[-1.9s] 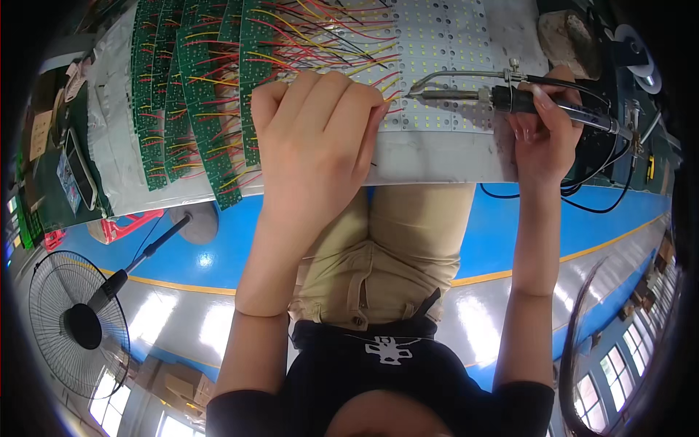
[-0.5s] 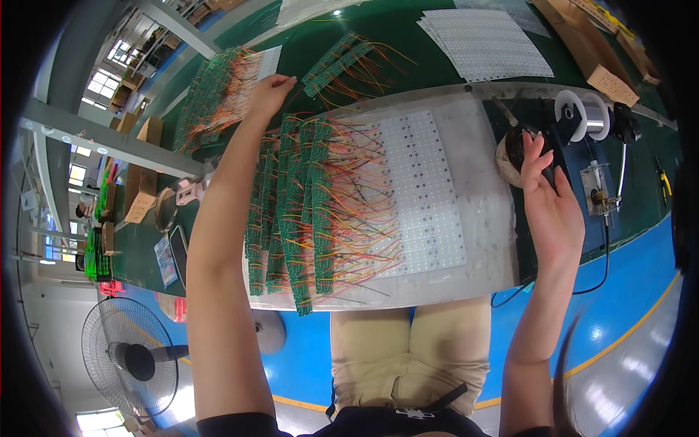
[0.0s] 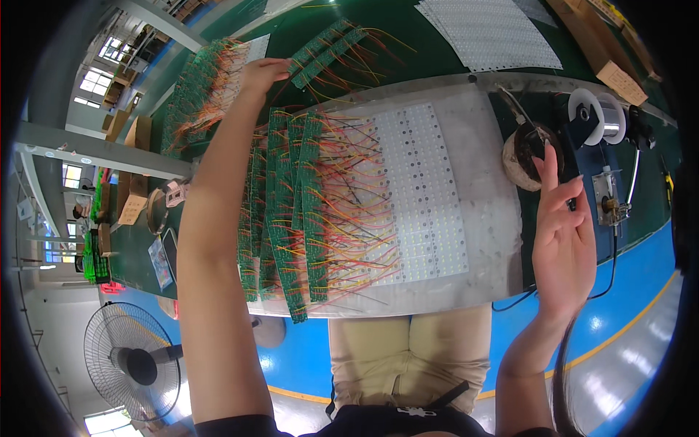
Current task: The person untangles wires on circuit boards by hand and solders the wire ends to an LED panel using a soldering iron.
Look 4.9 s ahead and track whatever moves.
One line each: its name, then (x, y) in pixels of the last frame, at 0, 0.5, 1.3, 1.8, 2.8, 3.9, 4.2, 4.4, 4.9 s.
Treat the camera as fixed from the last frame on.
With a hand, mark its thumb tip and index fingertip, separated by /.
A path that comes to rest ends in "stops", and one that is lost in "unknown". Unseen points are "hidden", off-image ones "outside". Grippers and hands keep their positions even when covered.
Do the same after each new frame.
green circuit board strip with wires: (319, 45) (260, 45) (324, 156) (387, 369) (385, 352) (389, 340) (390, 333) (398, 337) (323, 30)
small green circuit board piece with wires: hidden hidden hidden hidden hidden hidden (370, 340) (353, 340) (363, 350)
left hand: (286, 63)/(286, 61) (239, 62)/(238, 64) (229, 215)/(238, 217) (342, 365)/(347, 360) (370, 358)/(372, 350) (366, 344)/(367, 340) (364, 341)/(364, 336) (353, 343)/(349, 336) (360, 353)/(359, 346)
right hand: (583, 192)/(545, 153) (570, 250)/(545, 211) (517, 400)/(526, 308) (411, 400)/(388, 362) (389, 360)/(391, 349) (384, 346)/(397, 341) (386, 342)/(398, 334) (393, 353)/(400, 335) (333, 37)/(318, 23)

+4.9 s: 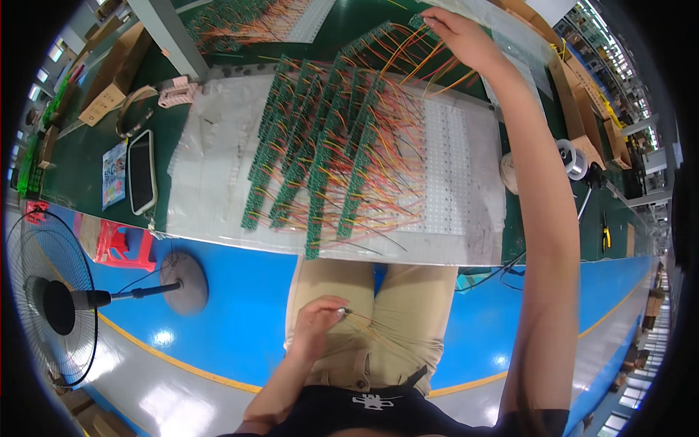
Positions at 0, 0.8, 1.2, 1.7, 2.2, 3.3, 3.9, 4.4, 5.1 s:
soldering iron with solder feed tube: (527, 169) (520, 169) (538, 175) (503, 224) (484, 213) (489, 222) (483, 226) (479, 235) (478, 236)
green circuit board strip with wires: (418, 21) (416, 42) hidden hidden hidden hidden hidden hidden hidden
small green circuit board piece with wires: (343, 312) (341, 306) (333, 297) (346, 213) (340, 190) hidden hidden hidden hidden
left hand: (339, 316)/(339, 308) (334, 302)/(332, 298) (322, 296)/(316, 292) (343, 220)/(336, 194) (334, 201)/(338, 183) (402, 224)/(407, 221) stops
right hand: (430, 30)/(417, 14) (533, 201)/(519, 199) (550, 196)/(543, 187) (534, 237)/(524, 230) (514, 230)/(486, 210) (502, 231)/(494, 223) (494, 229)/(489, 227) (492, 238)/(490, 243) (493, 239)/(490, 243)

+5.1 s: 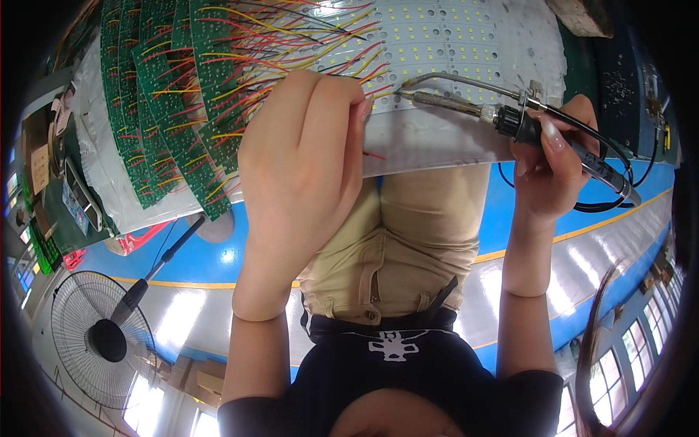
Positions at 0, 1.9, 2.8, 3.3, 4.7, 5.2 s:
soldering iron with solder feed tube: (522, 126) (525, 124) (535, 117) (529, 119) (528, 118) (527, 125)
left hand: (355, 109)/(353, 104) (356, 109)/(352, 108) (336, 145)/(356, 135) (359, 122)/(365, 112) (356, 118)/(358, 118) (360, 114)/(360, 113)
right hand: (550, 125)/(544, 128) (553, 122)/(550, 123) (564, 117)/(559, 121) (559, 114)/(555, 118) (562, 117)/(554, 117) (550, 126)/(549, 124)

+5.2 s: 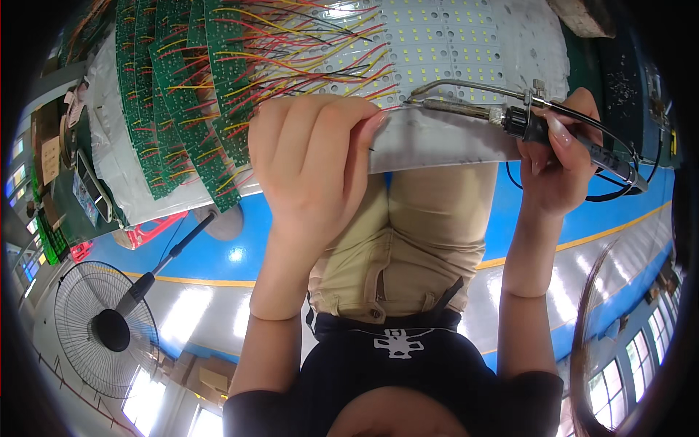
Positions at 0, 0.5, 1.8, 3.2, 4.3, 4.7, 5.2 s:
soldering iron with solder feed tube: (529, 125) (525, 125) (529, 126) (557, 26) (608, 38) hidden hidden
right hand: (552, 125)/(550, 123) (551, 118)/(552, 122) (554, 124)/(554, 126) (569, 29)/(570, 28) (617, 41)/(605, 30) unknown

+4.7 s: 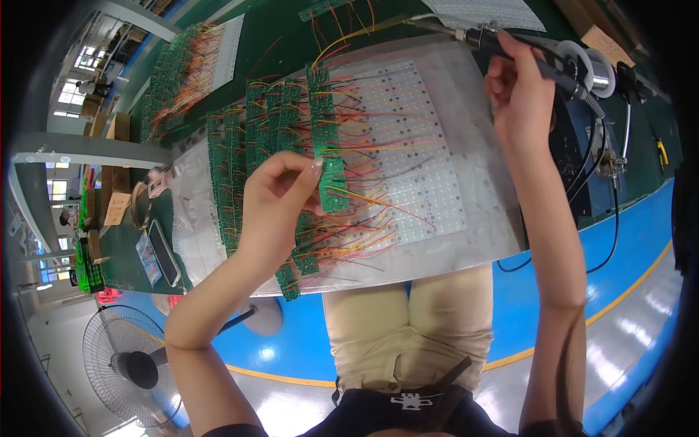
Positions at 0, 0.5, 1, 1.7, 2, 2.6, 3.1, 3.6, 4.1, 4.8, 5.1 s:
soldering iron with solder feed tube: (497, 44) (457, 57) (454, 61) (452, 58) (451, 59) (455, 59) (453, 57) (452, 58) (450, 68) stops
green circuit board strip with wires: (325, 137) (308, 142) (306, 155) (311, 149) (315, 151) (318, 164) stops
left hand: (314, 166)/(317, 173) (307, 176)/(298, 181) (289, 94)/(287, 79) (301, 93)/(297, 81) (310, 94)/(307, 83) (361, 89)/(356, 85) (369, 74)/(358, 80) (366, 73)/(358, 76) stops
right hand: (502, 39)/(506, 48) (458, 55)/(456, 54) (454, 49)/(453, 52) (445, 52)/(447, 53) (446, 53)/(448, 53) (455, 57)/(459, 58) (455, 51)/(459, 56) (460, 53)/(463, 60) (458, 60)/(460, 65) stops

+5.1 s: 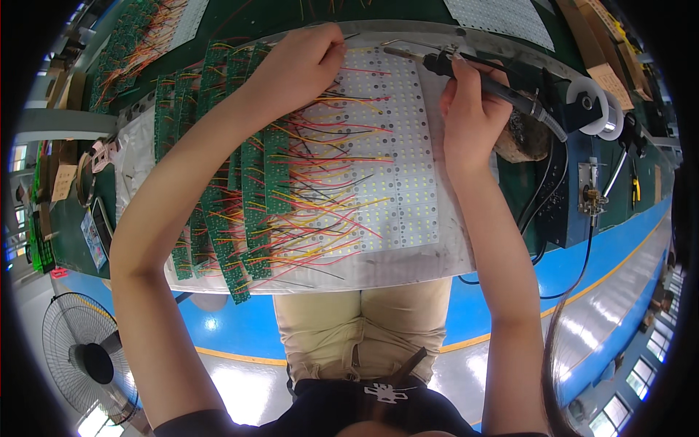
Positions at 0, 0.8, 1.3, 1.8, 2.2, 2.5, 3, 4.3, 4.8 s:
left hand: (345, 48)/(337, 46) (347, 49)/(339, 48) (348, 48)/(340, 46) (356, 58)/(352, 50) (354, 58)/(353, 52) (352, 58)/(348, 50) (347, 58)/(345, 51) (350, 60)/(350, 55) (317, 24)/(321, 9)
right hand: (460, 58)/(459, 68) (460, 59)/(461, 69) (465, 59)/(466, 67) (466, 59)/(468, 66) (464, 61)/(466, 69) (470, 65)/(471, 71) (462, 62)/(466, 75) (467, 64)/(471, 75) (475, 59)/(475, 70)

